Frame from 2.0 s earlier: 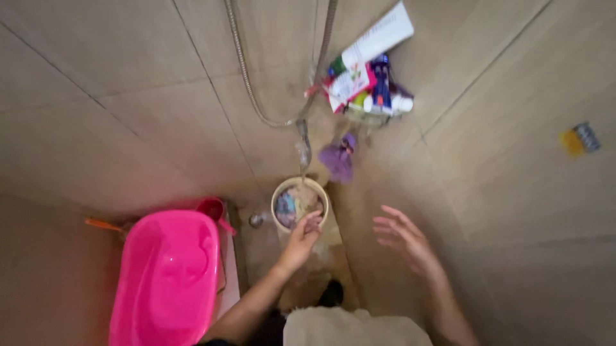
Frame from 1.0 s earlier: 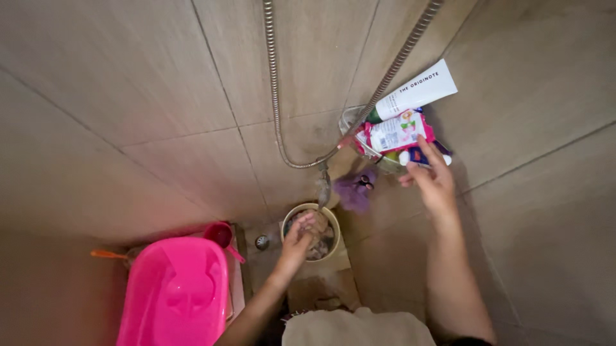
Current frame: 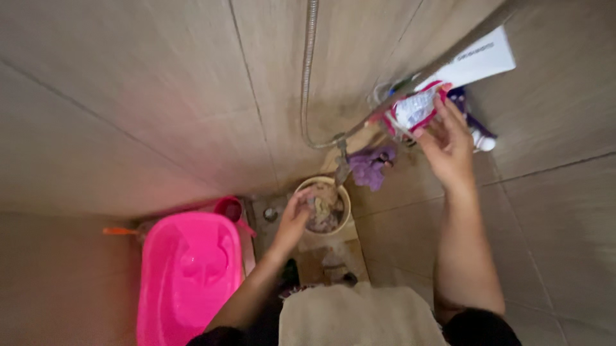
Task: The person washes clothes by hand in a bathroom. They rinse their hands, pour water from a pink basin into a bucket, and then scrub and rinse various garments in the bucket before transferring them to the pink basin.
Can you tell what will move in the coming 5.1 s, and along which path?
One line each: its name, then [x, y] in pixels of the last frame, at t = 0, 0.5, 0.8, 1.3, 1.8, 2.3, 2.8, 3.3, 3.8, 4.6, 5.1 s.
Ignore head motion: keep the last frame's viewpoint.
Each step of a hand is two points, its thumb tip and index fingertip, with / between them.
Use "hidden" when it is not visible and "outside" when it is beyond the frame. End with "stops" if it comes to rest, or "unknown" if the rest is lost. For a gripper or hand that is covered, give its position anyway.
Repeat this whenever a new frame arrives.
pink and white pouch: [417, 109] [380, 109] [380, 109] [380, 109] hidden hidden hidden hidden hidden hidden hidden
pink floral garment: hidden hidden hidden hidden hidden [306, 232] [322, 234] [329, 226] [330, 230] [323, 229] [313, 229]
pale yellow cloth: hidden hidden hidden [308, 207] [308, 207] [308, 207] [315, 211] [321, 215] hidden hidden [318, 218]
left hand: [308, 207]/[309, 190] [294, 219]/[292, 204] [280, 247]/[278, 229] [266, 254]/[262, 237] [259, 251]/[255, 236] [304, 241]/[299, 227] [316, 237]/[313, 220] [316, 223]/[316, 219] [320, 227]/[320, 226] [318, 210]/[314, 202] [284, 230]/[276, 231]
right hand: [421, 131]/[438, 97] [406, 146]/[413, 136] [369, 184]/[369, 179] [356, 211]/[353, 207] [338, 236]/[335, 231] [318, 241]/[323, 216] [329, 233]/[324, 213] [325, 223]/[323, 209] [329, 224]/[327, 215] [320, 212]/[321, 209] [303, 241]/[306, 238]

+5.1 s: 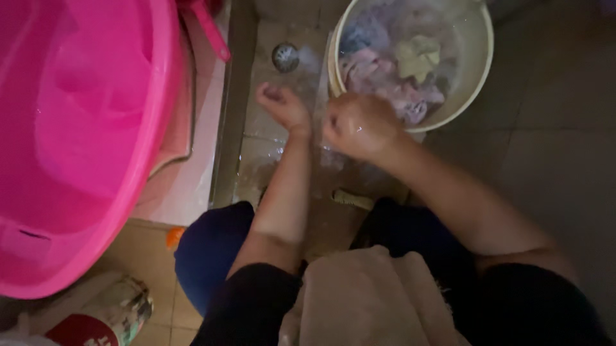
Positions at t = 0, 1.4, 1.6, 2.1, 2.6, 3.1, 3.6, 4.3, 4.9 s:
yellow scrub brush: [354, 199] [354, 199] [326, 147] [316, 151] [289, 150] [98, 196] [141, 220] [181, 178] [181, 178]
left hand: [287, 86]/[270, 81] [318, 173]/[316, 159] [311, 170]/[306, 152] [308, 167]/[305, 149] [304, 156]/[294, 132] [166, 161]/[140, 139] [175, 204]/[155, 199] [279, 226]/[276, 223] [292, 198]/[288, 194]
right hand: [333, 125]/[341, 120] [362, 164]/[366, 161] [350, 151]/[350, 148] [336, 150]/[338, 152] [327, 117]/[326, 113] [235, 133]/[227, 130] [211, 223]/[199, 214] [257, 165]/[240, 155] [285, 101]/[273, 92]

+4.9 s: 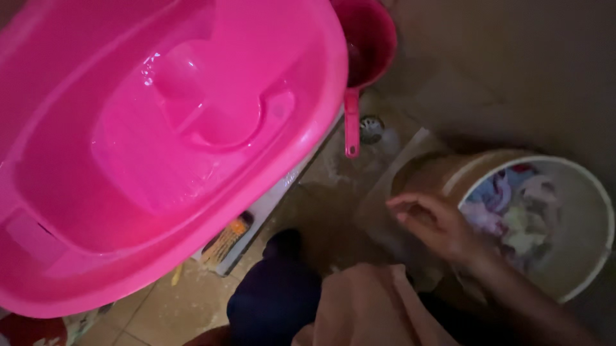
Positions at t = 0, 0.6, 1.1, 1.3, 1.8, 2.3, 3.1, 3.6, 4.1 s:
pink floral garment: [483, 220] [483, 220] [483, 220] [501, 210] [459, 214] [461, 204] [474, 227] [462, 232] [451, 237]
blue-gray patterned garment: hidden hidden hidden hidden hidden hidden [468, 170] [445, 173] [471, 175]
left hand: [292, 278]/[288, 271] [259, 300]/[255, 289] [483, 286]/[474, 247] [547, 264]/[559, 226] [461, 204]/[467, 182] [461, 190]/[459, 185] [474, 230]/[472, 212] [446, 219]/[438, 205] [462, 208]/[458, 199]
right hand: [404, 218]/[394, 204] [480, 280]/[479, 251] [484, 218]/[494, 197] [461, 223]/[488, 188] [464, 217]/[479, 191] [467, 201]/[479, 195] [463, 224]/[467, 200] [441, 214]/[444, 198] [464, 218]/[465, 210]

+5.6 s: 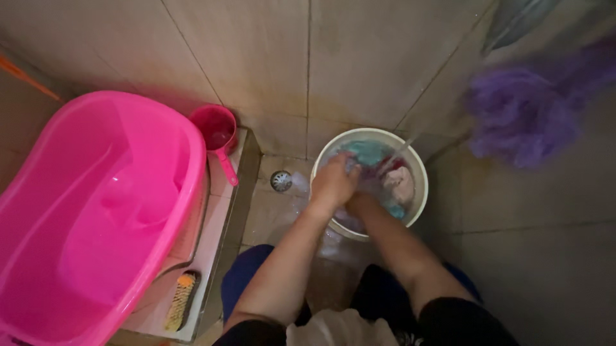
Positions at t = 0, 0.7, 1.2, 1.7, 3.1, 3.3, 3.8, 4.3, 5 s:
mint green cloth: [367, 153] [361, 159] [356, 170] [342, 208] [374, 175] [377, 178] [377, 160] [372, 174] [370, 174]
left hand: [358, 168]/[351, 155] [349, 164]/[344, 152] [350, 165]/[345, 153] [349, 160]/[347, 150] [368, 155]/[376, 160] [374, 157]/[379, 159] [356, 150]/[378, 158] [368, 160]/[370, 158] [362, 153]/[369, 155]
right hand: [340, 198]/[337, 175] [347, 188]/[346, 179] [355, 190]/[357, 185] [343, 212]/[342, 192] [379, 153]/[379, 165] [387, 150]/[373, 159] [372, 160]/[380, 158] [383, 152]/[380, 158] [366, 166]/[377, 163]

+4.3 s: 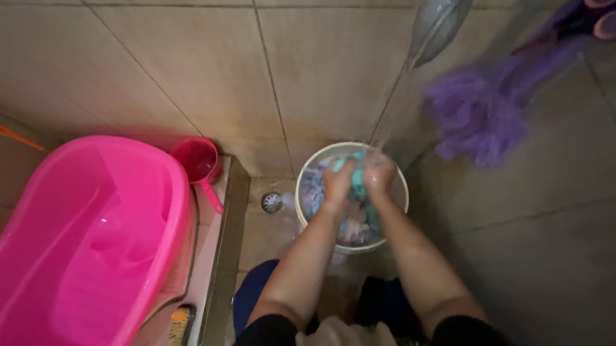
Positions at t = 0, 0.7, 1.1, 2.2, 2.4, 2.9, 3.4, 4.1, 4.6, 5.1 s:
mint green cloth: [356, 177] [352, 179] [363, 189] [356, 171] [340, 167] [324, 167] [338, 162] [337, 168] [351, 173] [338, 165]
left hand: [353, 164]/[354, 162] [346, 158]/[353, 159] [367, 169]/[364, 158] [347, 160]/[357, 152] [326, 149]/[338, 140] [303, 144]/[314, 136] [325, 151]/[342, 154] [331, 139]/[345, 146] [364, 180]/[358, 168] [352, 190]/[348, 185]
right hand: [367, 155]/[365, 161] [350, 170]/[361, 166] [371, 160]/[371, 156] [344, 190]/[345, 175] [343, 175]/[345, 161] [347, 165]/[346, 155] [348, 168]/[344, 146] [342, 146]/[337, 143] [341, 164]/[342, 156] [326, 175]/[332, 165]

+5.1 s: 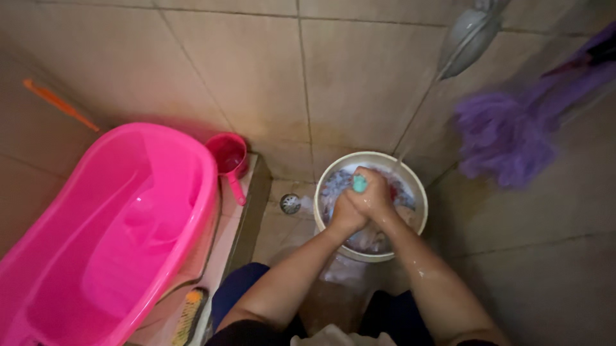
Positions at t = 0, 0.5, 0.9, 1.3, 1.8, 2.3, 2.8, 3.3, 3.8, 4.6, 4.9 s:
mint green cloth: [359, 184] [303, 182] [110, 234] [136, 263] stops
light blue cloth: [344, 232] [344, 232] [344, 232] [344, 232] [344, 232] [344, 232] [344, 232] [351, 225] [376, 183] [394, 188] [388, 177]
blue-gray patterned garment: [336, 186] [336, 186] [336, 186] [336, 186] [336, 186] [357, 188] [381, 189] [348, 177] stops
left hand: [372, 206]/[368, 202] [296, 218]/[279, 198] [104, 276]/[29, 276] [180, 260]/[161, 237] [334, 187]/[336, 177] [365, 165]/[369, 159] [366, 175]/[368, 172] [356, 164]/[358, 160] [368, 171]/[377, 177] [386, 176]/[386, 177] [372, 169]/[378, 172]
right hand: [348, 189]/[354, 179] [271, 202]/[282, 184] [194, 252]/[195, 209] [241, 258]/[234, 223] [375, 194]/[372, 179] [356, 217]/[358, 200] [397, 187]/[402, 179] [356, 230]/[351, 218] [378, 172]/[381, 172] [395, 171]/[383, 176] [380, 172]/[375, 172]

